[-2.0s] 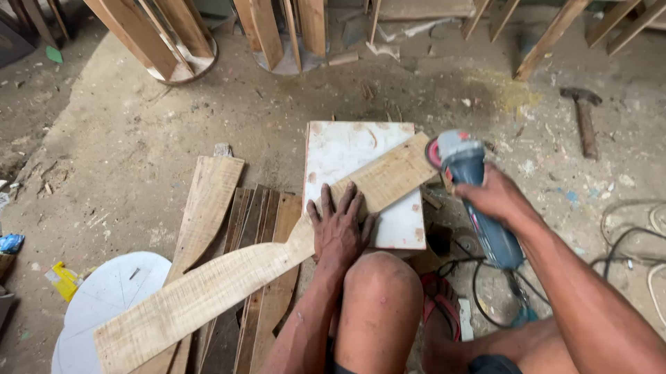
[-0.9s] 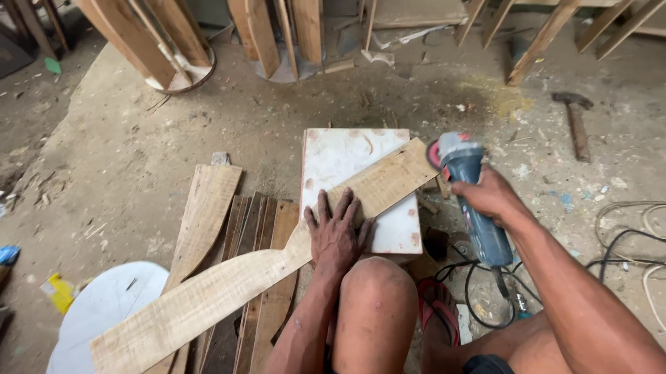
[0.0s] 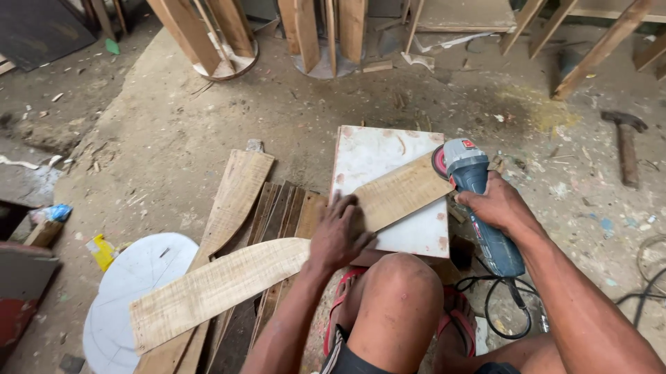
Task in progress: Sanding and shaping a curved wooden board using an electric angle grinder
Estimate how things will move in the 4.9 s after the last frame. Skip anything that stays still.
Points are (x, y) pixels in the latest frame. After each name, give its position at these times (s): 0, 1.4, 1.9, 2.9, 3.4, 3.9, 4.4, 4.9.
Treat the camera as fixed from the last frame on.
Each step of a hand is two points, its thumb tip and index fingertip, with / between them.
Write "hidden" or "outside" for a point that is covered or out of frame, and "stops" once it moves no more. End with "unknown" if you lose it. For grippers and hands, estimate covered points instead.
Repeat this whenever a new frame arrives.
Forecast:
blue angle grinder: (481, 208) (487, 195) (486, 199) (483, 190) (482, 194) (483, 200) (484, 205) (489, 200)
curved wooden board: (331, 236) (351, 207) (353, 210) (355, 206) (356, 207) (356, 210) (352, 210) (351, 214)
left hand: (374, 237)/(360, 213) (364, 207)/(364, 201) (368, 204)/(368, 201) (368, 199)/(369, 198) (369, 198)/(370, 198) (369, 202)/(370, 200) (366, 204)/(367, 204) (365, 206)/(366, 205)
right hand: (454, 201)/(475, 192) (455, 196)/(475, 166) (455, 195)/(475, 179) (454, 189)/(478, 168) (453, 191)/(477, 172) (455, 198)/(478, 179) (452, 199)/(477, 181) (458, 195)/(482, 178)

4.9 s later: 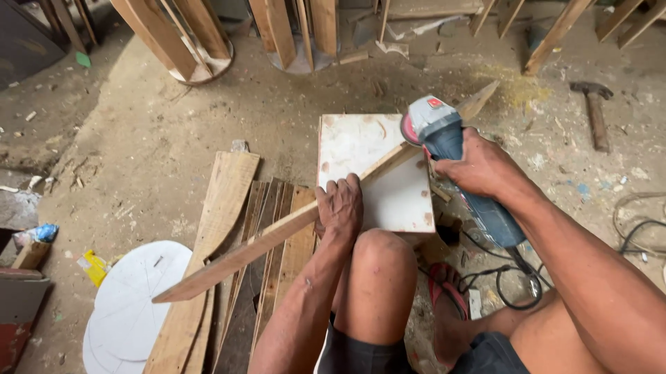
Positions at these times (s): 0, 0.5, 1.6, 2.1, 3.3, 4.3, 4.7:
blue angle grinder: (463, 172) (513, 143) (533, 119) (478, 160) (455, 177) (554, 142) (617, 205)
curved wooden board: (337, 201) (337, 198) (336, 197) (336, 200) (335, 197) (326, 203) (313, 187)
left hand: (349, 191)/(351, 190) (351, 190)/(346, 192) (349, 188)/(344, 190) (345, 193)/(349, 189) (348, 190)/(348, 188) (337, 196)/(332, 196) (304, 191)/(307, 193)
right hand: (434, 170)/(456, 153) (490, 139)/(500, 133) (515, 112)/(523, 112) (447, 159)/(468, 141) (425, 177)/(453, 160) (541, 134)/(547, 132) (639, 196)/(611, 166)

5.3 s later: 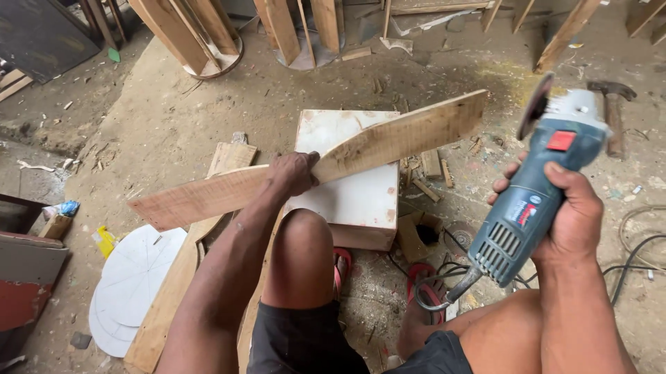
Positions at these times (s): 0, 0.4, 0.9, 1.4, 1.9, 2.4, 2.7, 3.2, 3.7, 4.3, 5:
blue angle grinder: (541, 184) (437, 173) (415, 163) (407, 169) (406, 161) (394, 171) (396, 172) (404, 175) (407, 177) (471, 166) (429, 156)
curved wooden board: (304, 175) (315, 171) (315, 171) (317, 172) (318, 172) (320, 172) (318, 173) (320, 173) (317, 177) (308, 170) (308, 164)
left hand: (315, 183)/(313, 169) (333, 169)/(324, 164) (325, 167)/(327, 163) (327, 167)/(328, 164) (328, 165)/(330, 164) (329, 166)/(330, 164) (328, 166)/(330, 165) (331, 168)/(331, 166) (330, 169)/(330, 167) (331, 181)/(321, 158) (289, 182)/(277, 167)
right hand: (551, 171)/(528, 151) (424, 162)/(424, 157) (399, 156)/(404, 152) (388, 162)/(398, 156) (385, 156)/(394, 150) (376, 168)/(388, 159) (375, 170)/(387, 157) (384, 173)/(396, 159) (385, 176)/(397, 165) (460, 157)/(463, 147) (409, 157)/(420, 138)

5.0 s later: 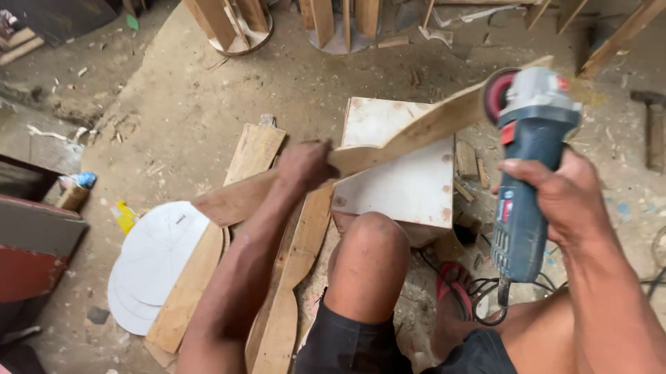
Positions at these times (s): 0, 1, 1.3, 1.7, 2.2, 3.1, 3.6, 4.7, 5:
blue angle grinder: (531, 169) (436, 175) (429, 176) (426, 181) (430, 180) (501, 145) (525, 132) (469, 152) (447, 168)
curved wooden board: (359, 159) (376, 155) stops
left hand: (336, 175)/(324, 157) (343, 156)/(340, 167) (342, 155)/(342, 165) (342, 158)/(341, 169) (343, 160)/(341, 168) (342, 159)/(337, 166) (337, 158)/(335, 165) (344, 158)/(340, 165) (344, 158)/(341, 167)
right hand: (509, 169)/(517, 148) (418, 180)/(426, 163) (412, 184)/(420, 164) (408, 189)/(418, 170) (408, 184)/(422, 166) (484, 145)/(497, 126) (507, 130)/(516, 114) (452, 158)/(463, 136) (431, 175)/(440, 155)

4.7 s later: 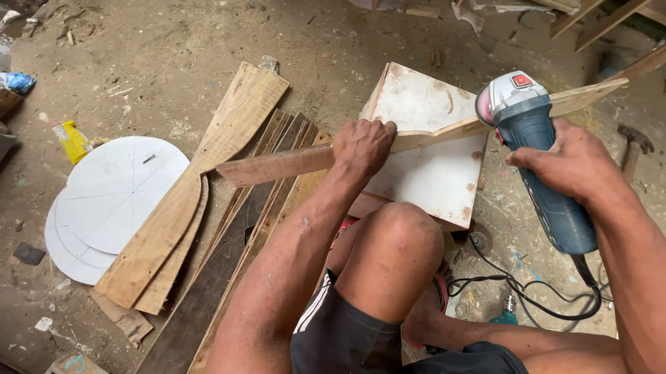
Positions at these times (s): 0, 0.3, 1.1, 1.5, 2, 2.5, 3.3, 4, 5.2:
blue angle grinder: (538, 161) (508, 173) (534, 164) (599, 148) (649, 217) outside (651, 242) (496, 191) (619, 176)
curved wooden board: (416, 139) (418, 140) (415, 143) (415, 140) (416, 138) (394, 149) (410, 161) (440, 149) (419, 150)
left hand: (382, 133)/(375, 140) (383, 133)/(376, 142) (381, 138)/(374, 143) (374, 133)/(371, 139) (372, 151)/(365, 129) (364, 150)/(356, 144) (375, 165)/(371, 140) (385, 132)/(390, 122) (383, 150)/(384, 127)
right hand: (517, 163)/(532, 141) (490, 177)/(501, 156) (518, 165)/(533, 151) (578, 142)/(597, 128) (662, 208)/(625, 199) outside (639, 237)/(648, 214) (483, 203)/(496, 158) (607, 170)/(615, 160)

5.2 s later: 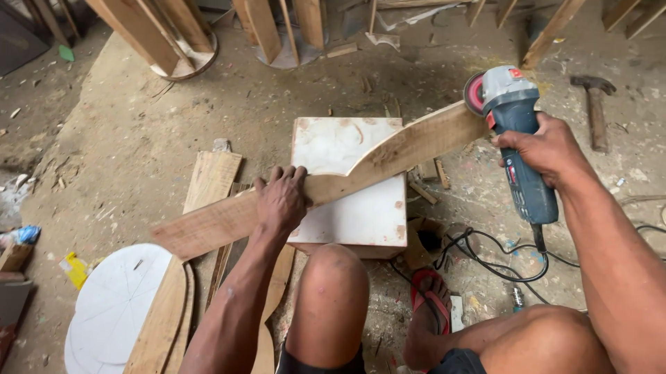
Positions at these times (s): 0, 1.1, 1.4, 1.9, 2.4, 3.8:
blue angle grinder: (517, 143) (408, 246) (399, 243) (404, 246) (492, 227) (634, 216)
curved wooden board: (341, 186) (354, 191) (356, 191) (356, 193) (344, 201) (342, 198)
left hand: (310, 198)/(301, 180) (336, 214)/(334, 208) (341, 210)/(336, 204) (338, 216)/(335, 209) (329, 215)/(324, 208) (311, 213)/(296, 202)
right hand: (504, 143)/(509, 130) (384, 257)/(412, 209) (379, 255)/(404, 206) (385, 256)/(408, 210) (477, 228)/(485, 214) (630, 219)/(624, 195)

